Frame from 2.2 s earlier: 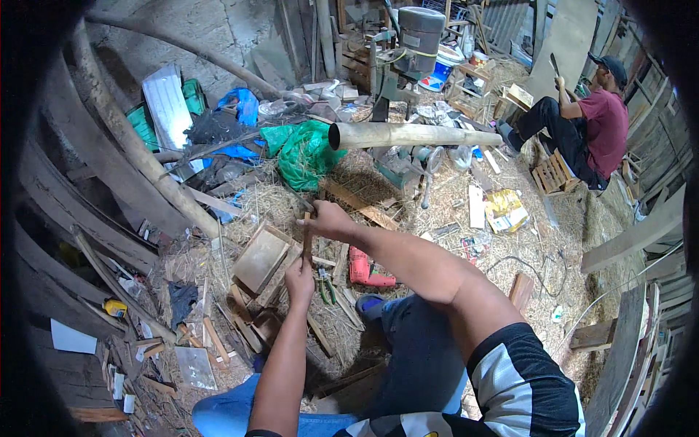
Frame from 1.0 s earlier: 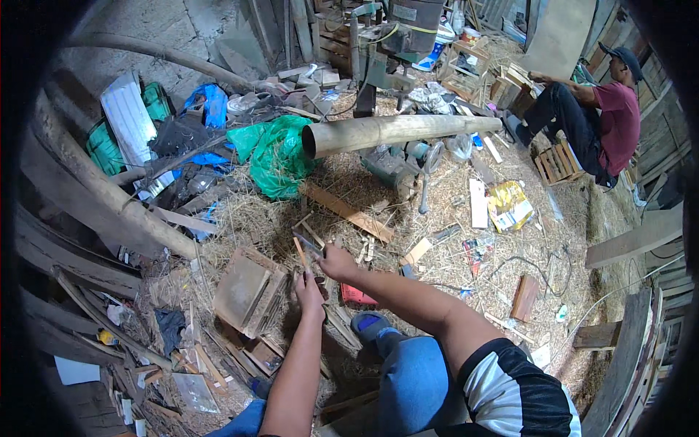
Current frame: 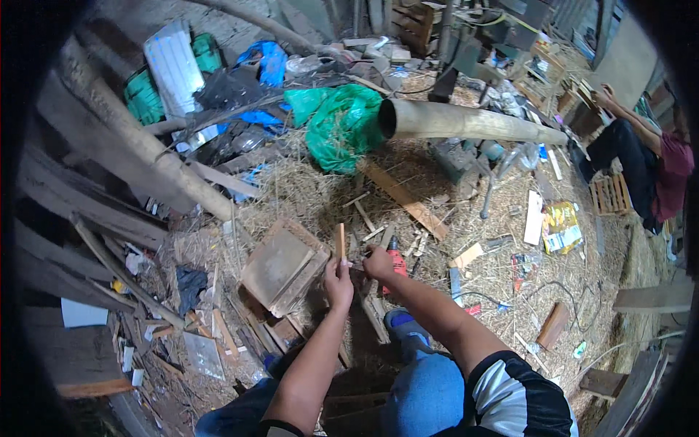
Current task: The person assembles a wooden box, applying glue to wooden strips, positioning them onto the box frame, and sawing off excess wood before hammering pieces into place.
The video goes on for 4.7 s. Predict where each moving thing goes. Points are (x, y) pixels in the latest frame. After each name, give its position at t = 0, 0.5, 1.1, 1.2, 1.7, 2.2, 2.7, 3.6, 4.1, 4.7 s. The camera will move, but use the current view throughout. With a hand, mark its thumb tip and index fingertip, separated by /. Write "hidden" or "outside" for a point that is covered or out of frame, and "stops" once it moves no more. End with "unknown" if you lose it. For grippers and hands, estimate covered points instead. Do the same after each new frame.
orange wooden strip: (341, 245) (269, 266) (272, 258) (273, 256) (282, 248) (286, 246) (320, 239) (497, 226) (495, 224) (467, 225)
hand saw: hidden hidden hidden hidden hidden (499, 218) (499, 218) (533, 216) (524, 217) (482, 233)
small knife: (358, 265) (320, 242) hidden hidden hidden hidden (370, 266) (385, 250) stops
left hand: (344, 262)/(340, 261) (300, 276)/(289, 267) (304, 266)/(294, 255) (305, 263)/(296, 252) (309, 257)/(300, 247) (309, 257)/(300, 247) (329, 255)/(320, 244) (452, 249)/(447, 236) (445, 251)/(440, 239) (415, 255)/(408, 245)
right hand: (366, 261)/(368, 251) (324, 238)/(328, 230) (324, 228)/(326, 230) (327, 226)/(329, 228) (331, 222)/(334, 226) (331, 223)/(335, 226) (353, 222)/(355, 224) (492, 230)/(496, 235) (504, 225)/(500, 230) (443, 250)/(441, 256)

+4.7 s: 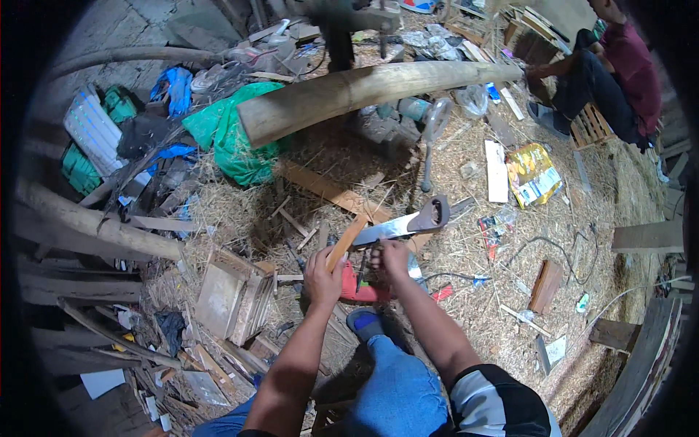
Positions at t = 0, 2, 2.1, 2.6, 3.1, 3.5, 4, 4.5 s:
orange wooden strip: (346, 241) (164, 307) (160, 310) (166, 326) (166, 326) (166, 326) (166, 326) (161, 316)
hand saw: (402, 225) (130, 309) (165, 280) (191, 289) (199, 315) (211, 300) (206, 296) (163, 336)
wooden box: (234, 296) (234, 296) (234, 296) (232, 292) (224, 304) (224, 299) (192, 313) (192, 313)
left hand: (346, 257)/(335, 247) (220, 272)/(206, 272) (218, 280)/(201, 284) (218, 310)/(215, 325) (213, 313)/(210, 322) (219, 308)/(211, 319) (249, 297)/(215, 282) (240, 284)/(232, 287)
right hand: (387, 236)/(388, 242) (252, 257)/(265, 250) (267, 253)/(279, 249) (266, 267)/(281, 260) (274, 281)/(287, 273) (282, 276)/(293, 270) (279, 269)/(293, 269) (248, 299)/(260, 299)

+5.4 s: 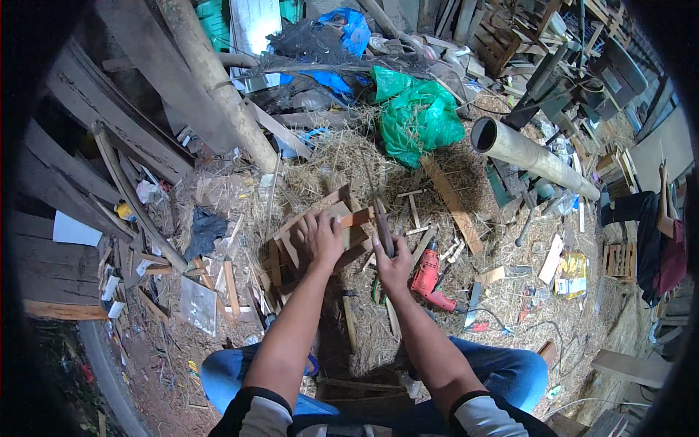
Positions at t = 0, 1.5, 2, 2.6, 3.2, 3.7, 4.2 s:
orange wooden strip: (354, 220) (364, 198) (360, 201) (358, 201) (361, 201) (361, 201) (366, 198)
hand saw: (378, 213) (373, 235) (376, 246) (373, 243) (366, 229) (376, 249) (362, 221)
right hand: (377, 241)/(387, 241) (394, 283)/(401, 283) (395, 288)/(403, 289) (391, 283)/(401, 284) (382, 272)/(393, 272) (387, 285)/(400, 290) (374, 260)/(384, 258)

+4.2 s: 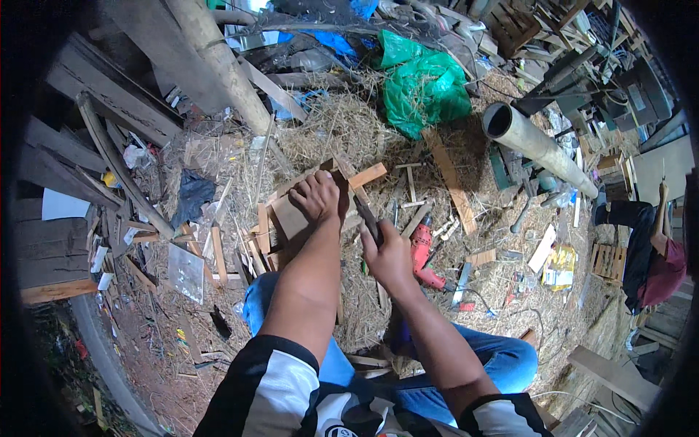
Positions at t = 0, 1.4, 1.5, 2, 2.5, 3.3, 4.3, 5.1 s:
orange wooden strip: (363, 177) (353, 173) (353, 172) (356, 171) (351, 173) (355, 173) (349, 171) (345, 171)
hand saw: (355, 197) (370, 222) (373, 229) (358, 198) (368, 220) (356, 196) (359, 203) (357, 207)
right hand: (365, 239)/(376, 236) (386, 265)/(398, 269) (386, 269)/(398, 271) (372, 240)/(382, 237) (379, 257)/(387, 254) (369, 241)/(377, 230) (374, 242)/(383, 240) (370, 238)/(380, 230)

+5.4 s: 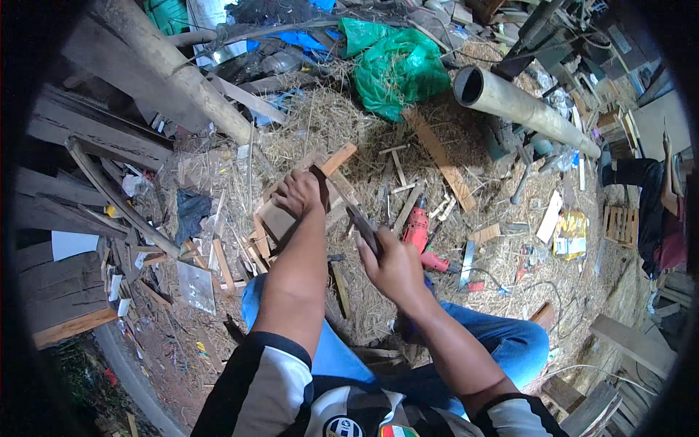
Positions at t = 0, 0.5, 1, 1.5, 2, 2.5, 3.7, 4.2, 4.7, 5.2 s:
hand saw: (346, 204) (350, 196) (342, 193) (345, 200) (342, 184) (349, 206) (339, 182) (349, 201) (342, 191) (346, 194)
right hand: (358, 231)/(373, 234) (365, 234)/(375, 228) (360, 232)/(370, 226) (360, 235)/(368, 222) (356, 224)/(366, 217) (362, 240)/(370, 234) (351, 220)/(358, 209) (360, 237)/(367, 222) (354, 221)/(366, 223) (362, 229)/(372, 229)

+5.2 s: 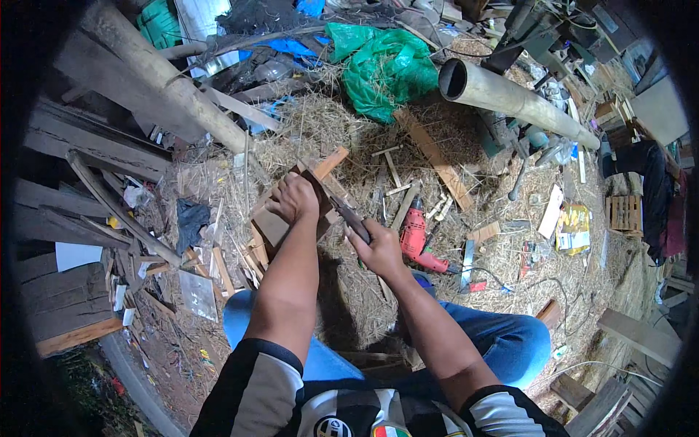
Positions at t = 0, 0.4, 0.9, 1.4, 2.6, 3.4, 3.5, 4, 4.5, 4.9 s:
orange wooden strip: (328, 165) (330, 168) (322, 176) (326, 176) (296, 219) (291, 224) stops
short wooden offcut: hidden hidden hidden hidden (341, 210) (290, 240) (291, 240) (278, 254) (290, 259) (270, 271)
hand saw: (331, 199) (336, 207) (414, 189) (435, 219) stops
small knife: (382, 208) (382, 208) (382, 208) (382, 208) (382, 208) (382, 208) (382, 208) (383, 216) (333, 199) (258, 307)
left hand: (294, 178)/(291, 181) (295, 177)/(287, 178) (318, 191)/(303, 180) (305, 189)/(303, 185) (305, 224)/(299, 213) (279, 231)/(290, 231) (282, 231)/(292, 227) (268, 255)/(287, 241) (270, 255)/(296, 244) (297, 288)/(292, 268)
right hand: (350, 233)/(361, 233) (351, 238)/(359, 240) (394, 222)/(404, 227) (381, 198)/(389, 189) (323, 216)/(333, 213) (334, 242)/(342, 228) (364, 235)/(368, 220) (379, 236)/(384, 224) (330, 204)/(339, 197) (294, 307)/(305, 292)

